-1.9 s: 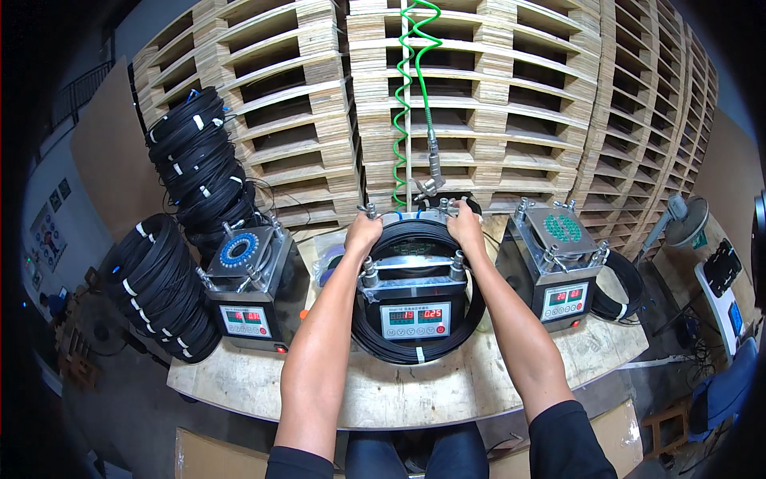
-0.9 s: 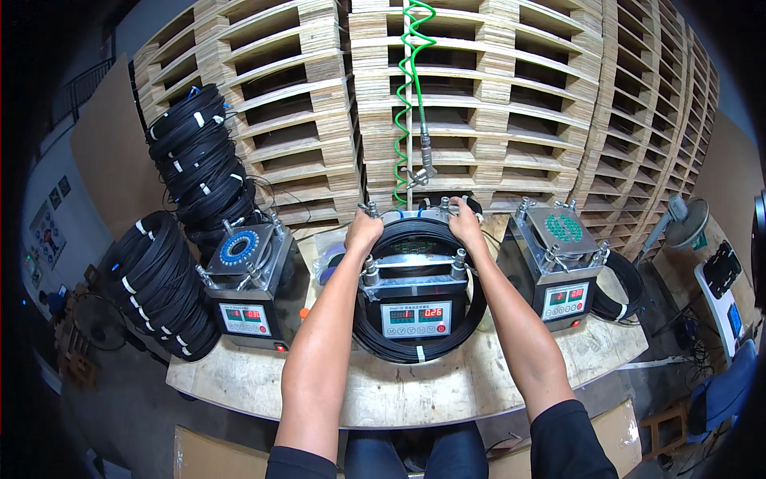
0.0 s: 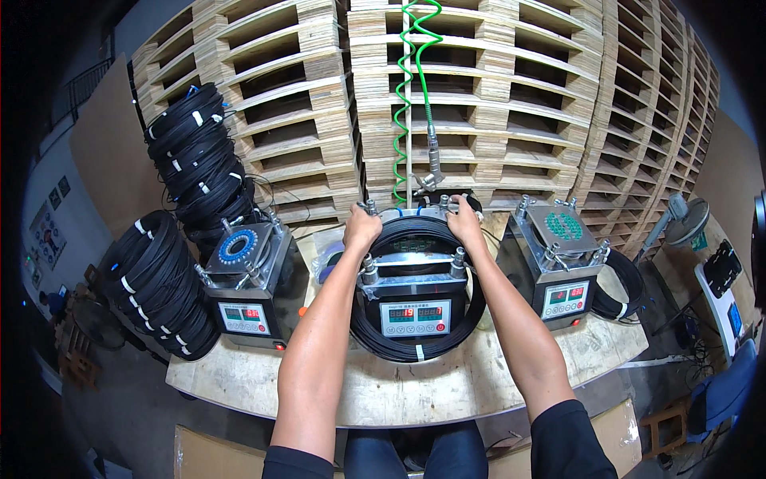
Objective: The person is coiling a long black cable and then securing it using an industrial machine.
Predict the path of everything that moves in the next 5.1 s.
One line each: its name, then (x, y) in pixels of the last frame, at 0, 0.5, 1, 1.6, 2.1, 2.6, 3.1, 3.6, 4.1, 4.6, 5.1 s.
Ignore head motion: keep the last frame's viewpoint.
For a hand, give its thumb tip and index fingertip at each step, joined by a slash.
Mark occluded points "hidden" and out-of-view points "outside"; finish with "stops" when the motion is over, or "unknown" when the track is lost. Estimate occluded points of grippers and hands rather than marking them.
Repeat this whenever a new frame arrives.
right hand: (444, 213)/(452, 197) (441, 213)/(449, 199) (442, 213)/(450, 201) (446, 212)/(451, 200) (442, 211)/(451, 197) (442, 212)/(450, 201) (444, 212)/(452, 200) (442, 211)/(451, 193) (439, 214)/(449, 197) (432, 198)/(439, 193) (444, 189)/(456, 207)

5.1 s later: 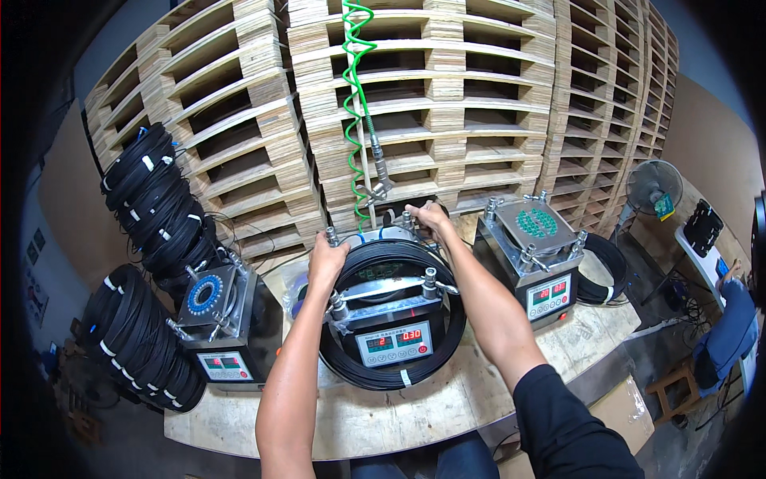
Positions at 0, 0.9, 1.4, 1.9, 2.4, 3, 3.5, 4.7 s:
right hand: (404, 202)/(418, 219) (388, 220)/(396, 204) (408, 204)/(408, 197) (414, 221)/(414, 218) (414, 220)/(413, 218) (412, 223)/(416, 215) (413, 222)/(417, 212) (433, 235)/(442, 234)

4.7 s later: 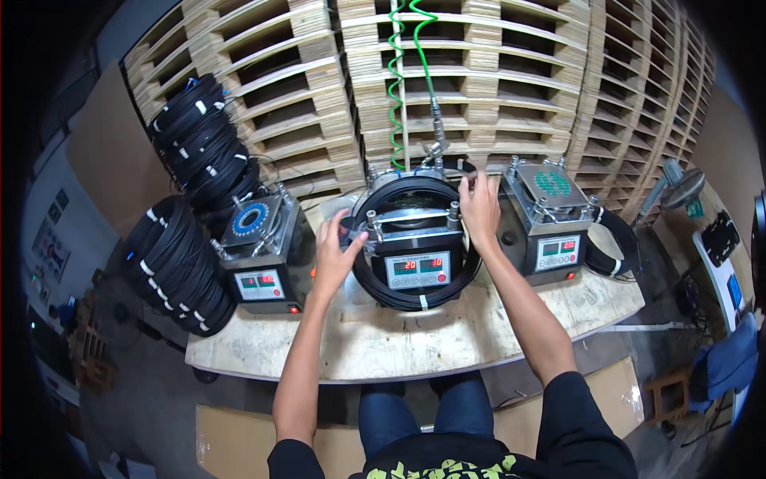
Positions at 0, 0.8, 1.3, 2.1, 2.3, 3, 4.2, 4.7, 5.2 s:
coiled black cable: (415, 243) (415, 243) (415, 243) (415, 243) (415, 243) (420, 242) (425, 239) (424, 218) (421, 367)
left hand: (378, 235)/(361, 211) (386, 238)/(364, 209) (384, 242)/(361, 211) (384, 242)/(363, 213) (384, 216)/(372, 199) (406, 183)/(403, 179) (403, 207)/(387, 174) (397, 181)/(399, 159) (397, 319)/(397, 304)
right hand: (472, 179)/(479, 180) (479, 225)/(486, 217) (431, 217)/(434, 211) (427, 179)/(420, 178) (435, 173)/(431, 170) (439, 174)/(446, 173) (447, 205)/(444, 173) (463, 180)/(455, 158) (451, 321)/(448, 313)

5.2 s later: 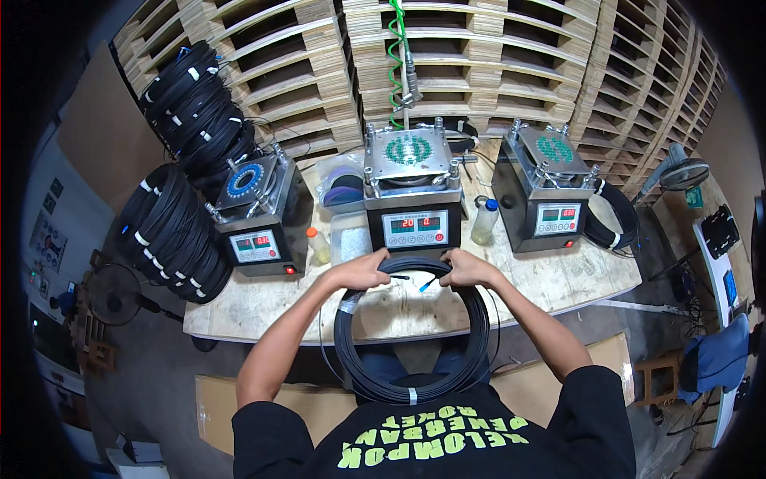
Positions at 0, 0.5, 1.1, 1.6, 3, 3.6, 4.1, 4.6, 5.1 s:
square metal fixture plate with green sockets: (408, 151) (408, 151) (408, 151) (408, 151) (383, 121) (362, 116) stops
metal spray gun on green coiled hose: (412, 90) (412, 90) (412, 90) (412, 90) (412, 90) (412, 90) (412, 90) (403, 55) (375, 103)
left hand: (387, 281)/(386, 266) (388, 303)/(390, 284) (394, 282)/(392, 270) (389, 287)/(386, 276) (369, 150)/(368, 143) (350, 146)/(352, 147) (356, 149)/(346, 139) (357, 147)/(347, 132) (355, 146)/(347, 139)
right hand: (441, 283)/(438, 275) (432, 299)/(427, 279) (436, 284)/(436, 266) (438, 282)/(436, 270) (414, 96)/(411, 109) (402, 98)/(395, 97) (417, 96)/(424, 85) (420, 94)/(418, 86) (410, 147)/(405, 135)

